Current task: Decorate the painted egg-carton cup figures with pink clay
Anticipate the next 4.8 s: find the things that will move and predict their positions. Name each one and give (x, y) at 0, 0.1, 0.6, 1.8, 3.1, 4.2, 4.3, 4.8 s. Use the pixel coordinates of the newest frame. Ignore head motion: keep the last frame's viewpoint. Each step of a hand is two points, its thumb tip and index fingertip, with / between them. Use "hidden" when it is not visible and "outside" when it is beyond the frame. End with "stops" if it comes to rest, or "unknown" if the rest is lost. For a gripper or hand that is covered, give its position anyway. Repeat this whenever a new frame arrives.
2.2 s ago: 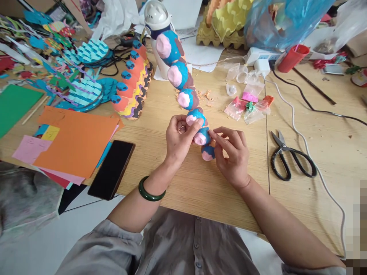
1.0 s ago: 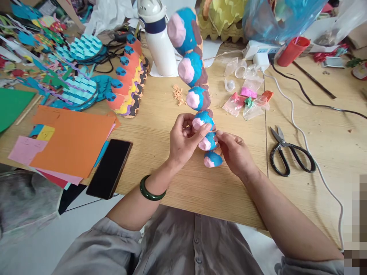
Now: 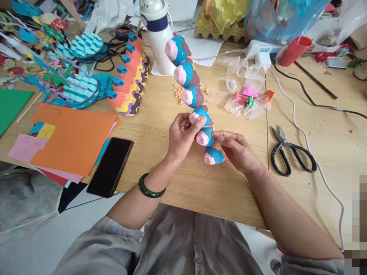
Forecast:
blue and pink egg-carton cup strip: (197, 107) (197, 107) (202, 110) (204, 111) (199, 107) (191, 106) (192, 106) (194, 106)
left hand: (205, 116)/(196, 119) (206, 116)/(196, 119) (209, 119)/(198, 121) (211, 121)/(199, 122) (205, 116)/(197, 119) (200, 112)/(188, 120) (200, 112)/(188, 121) (203, 113)/(194, 119)
right hand: (216, 136)/(210, 137) (214, 137)/(210, 138) (212, 141)/(210, 145) (211, 140)/(211, 152) (218, 131)/(213, 139) (218, 140)/(205, 129) (218, 141)/(204, 132) (218, 128)/(211, 136)

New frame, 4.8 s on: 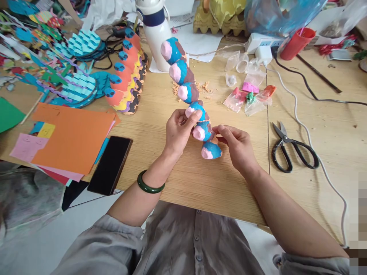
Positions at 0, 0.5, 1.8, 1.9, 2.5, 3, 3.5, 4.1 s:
blue and pink egg-carton cup strip: (193, 102) (197, 105) (200, 107) (199, 106) (202, 108) (199, 106) (195, 107) (199, 116)
left hand: (201, 109)/(192, 116) (206, 112)/(197, 118) (206, 115)/(197, 119) (206, 114)/(197, 119) (210, 117)/(199, 120) (206, 113)/(196, 119) (203, 112)/(192, 121) (209, 124)/(194, 128)
right hand: (217, 124)/(210, 132) (214, 128)/(214, 137) (209, 135)/(210, 141) (211, 132)/(211, 141) (214, 128)/(216, 140) (216, 125)/(212, 138) (217, 123)/(212, 135) (213, 129)/(208, 136)

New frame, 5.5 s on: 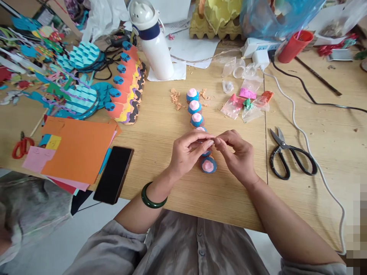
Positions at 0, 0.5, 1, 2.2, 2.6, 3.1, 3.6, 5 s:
blue and pink egg-carton cup strip: (199, 126) (199, 126) (199, 126) (212, 104) (202, 100) (208, 99) (207, 99) (198, 102)
left hand: (214, 143)/(216, 138) (203, 134)/(203, 133) (196, 145)/(194, 147) (215, 142)/(208, 123) (211, 138)/(201, 119) (215, 141)/(205, 119) (210, 142)/(200, 117) (213, 143)/(208, 122)
right hand: (214, 139)/(213, 147) (221, 133)/(220, 142) (219, 130)/(219, 136) (225, 128)/(228, 128) (223, 136)/(224, 135) (220, 141)/(221, 141) (216, 144)/(212, 142) (213, 140)/(212, 147)

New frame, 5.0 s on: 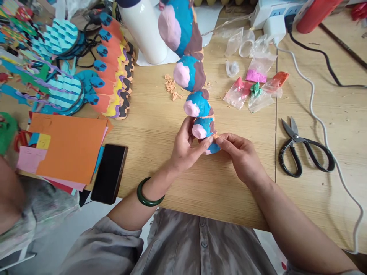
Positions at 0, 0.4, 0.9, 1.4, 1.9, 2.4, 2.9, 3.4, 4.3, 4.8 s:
blue and pink egg-carton cup strip: (196, 90) (200, 90) (209, 95) (204, 91) (204, 92) (212, 94) (208, 96) (202, 93) (213, 99) (204, 95)
left hand: (215, 139)/(208, 114) (213, 143)/(212, 116) (214, 148)/(214, 122) (213, 145)/(210, 117) (215, 145)/(211, 118) (217, 149)/(216, 122) (217, 148)/(216, 124) (215, 142)/(212, 119) (220, 150)/(218, 125) (217, 143)/(213, 121)
right hand: (215, 137)/(213, 144) (216, 137)/(216, 145) (216, 143)/(219, 150) (216, 143)/(217, 149) (218, 141)/(217, 148) (219, 144)/(222, 149) (218, 145)/(221, 150) (224, 135)/(220, 146) (219, 148)/(223, 151) (219, 144)/(222, 152)

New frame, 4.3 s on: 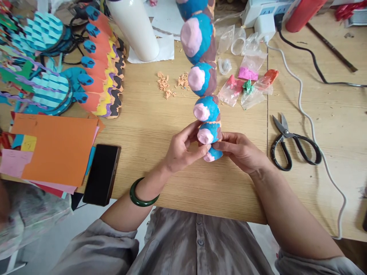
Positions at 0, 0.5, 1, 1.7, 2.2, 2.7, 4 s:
blue and pink egg-carton cup strip: (205, 95) (196, 91) (193, 96) (196, 104) (194, 106) (194, 106) (191, 120)
left hand: (213, 146)/(212, 121) (210, 139)/(207, 118) (209, 135)/(206, 119) (207, 136)/(201, 131) (190, 127)/(197, 114) (207, 138)/(208, 113) (190, 120)/(188, 113)
right hand: (212, 144)/(217, 147) (212, 140)/(216, 149) (214, 130)/(212, 129) (215, 133)/(212, 134) (223, 129)/(217, 129) (207, 144)/(206, 140) (205, 140)/(204, 142)

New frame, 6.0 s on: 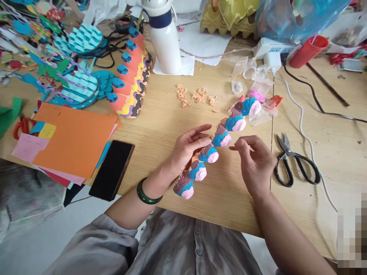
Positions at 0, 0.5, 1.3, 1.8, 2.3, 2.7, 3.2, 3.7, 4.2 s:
blue and pink egg-carton cup strip: (215, 145) (222, 150) (221, 153) (221, 157) (222, 156) (223, 156) (223, 158) (223, 156) (228, 152)
left hand: (213, 139)/(212, 128) (219, 143)/(223, 144) (217, 149)/(217, 151) (220, 156)/(212, 156) (222, 155)/(217, 156) (220, 154)/(215, 159) (222, 151)/(218, 160) (223, 155)/(217, 161) (223, 152)/(226, 152)
right hand: (238, 140)/(235, 144) (229, 139)/(220, 134) (226, 142)/(219, 135) (222, 146)/(218, 139) (226, 143)/(220, 137) (225, 143)/(219, 138) (226, 143)/(218, 140) (225, 145)/(219, 139) (231, 139)/(224, 133)

